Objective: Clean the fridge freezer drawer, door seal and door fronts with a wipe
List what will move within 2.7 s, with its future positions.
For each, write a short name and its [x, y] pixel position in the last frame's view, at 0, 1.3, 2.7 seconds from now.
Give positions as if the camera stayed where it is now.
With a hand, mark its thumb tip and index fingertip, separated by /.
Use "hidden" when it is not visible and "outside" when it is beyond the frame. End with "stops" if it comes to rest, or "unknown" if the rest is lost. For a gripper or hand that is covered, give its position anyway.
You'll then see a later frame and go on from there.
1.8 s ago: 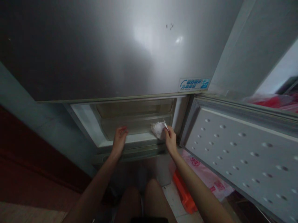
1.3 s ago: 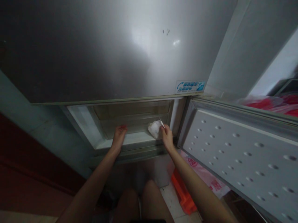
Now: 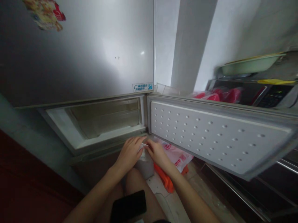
white wipe: [144, 152] [150, 102] [261, 136]
left hand: [142, 148]/[148, 139] [153, 108]/[152, 98] [252, 151]/[282, 148]
right hand: [145, 147]/[142, 147] outside outside

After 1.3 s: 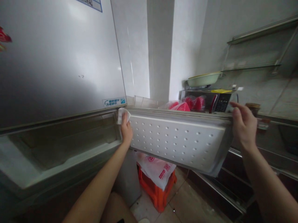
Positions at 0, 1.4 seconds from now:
white wipe: [123, 116] [207, 138]
left hand: [127, 121]/[126, 112] [204, 152]/[220, 145]
right hand: [234, 110]/[229, 103] outside/[252, 125]

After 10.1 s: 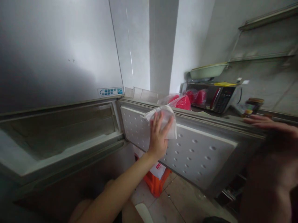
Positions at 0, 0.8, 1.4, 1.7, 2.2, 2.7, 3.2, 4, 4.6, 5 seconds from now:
white wipe: [162, 121] [164, 126] [145, 115] [223, 150] [148, 129] [124, 115] [227, 164] [132, 122] [141, 122] [224, 175]
left hand: [164, 134]/[172, 118] [160, 134]/[174, 128] [147, 128]/[151, 110] [212, 159]/[234, 149] [150, 138]/[160, 131] [131, 125]/[128, 111] [211, 170]/[233, 162] [134, 131]/[137, 118] [145, 135]/[144, 119] [209, 180]/[229, 173]
right hand: outside/[267, 130] outside/[279, 137] outside/[275, 139] outside/[278, 141] outside/[280, 144] outside/[281, 144] outside/[281, 142] outside/[283, 143] outside/[283, 143] outside/[284, 140]

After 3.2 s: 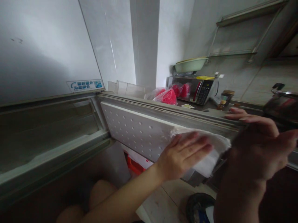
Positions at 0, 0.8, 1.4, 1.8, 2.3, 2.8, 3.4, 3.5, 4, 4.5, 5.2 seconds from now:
white wipe: [204, 149] [115, 118] [124, 118] [202, 159] [137, 131] [161, 144] [200, 166] [199, 166] [129, 132] [111, 124] [196, 178]
left hand: [192, 157]/[209, 147] [118, 128]/[120, 114] [129, 131]/[127, 114] [190, 166]/[206, 157] [137, 139]/[142, 129] unknown
right hand: outside/[245, 125] outside/[247, 125] outside/[247, 125] outside/[247, 123] outside/[248, 125] outside/[248, 130] outside/[247, 131] stops

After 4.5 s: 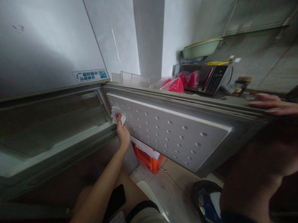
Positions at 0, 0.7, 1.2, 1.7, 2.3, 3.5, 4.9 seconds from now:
white wipe: [118, 115] [205, 166] [148, 134] [115, 118] [199, 166] [116, 123] [114, 126]
left hand: [124, 125]/[120, 113] [197, 173]/[212, 172] [144, 141]/[153, 135] [121, 128]/[117, 115] [194, 177]/[209, 174] [120, 128]/[118, 121] [110, 128]/[114, 127]
right hand: outside/[277, 117] outside/[276, 117] outside/[274, 119] outside/[278, 120] outside/[278, 121] outside/[275, 123] outside/[280, 122]

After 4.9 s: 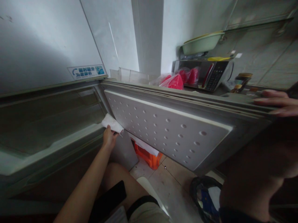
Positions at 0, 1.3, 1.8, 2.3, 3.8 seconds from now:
white wipe: [113, 124] [117, 121] [131, 131] [184, 166] [130, 129]
left hand: [109, 126]/[113, 125] [120, 122]/[121, 122] [138, 135]/[136, 140] [188, 163]/[189, 165] [133, 128]/[134, 127]

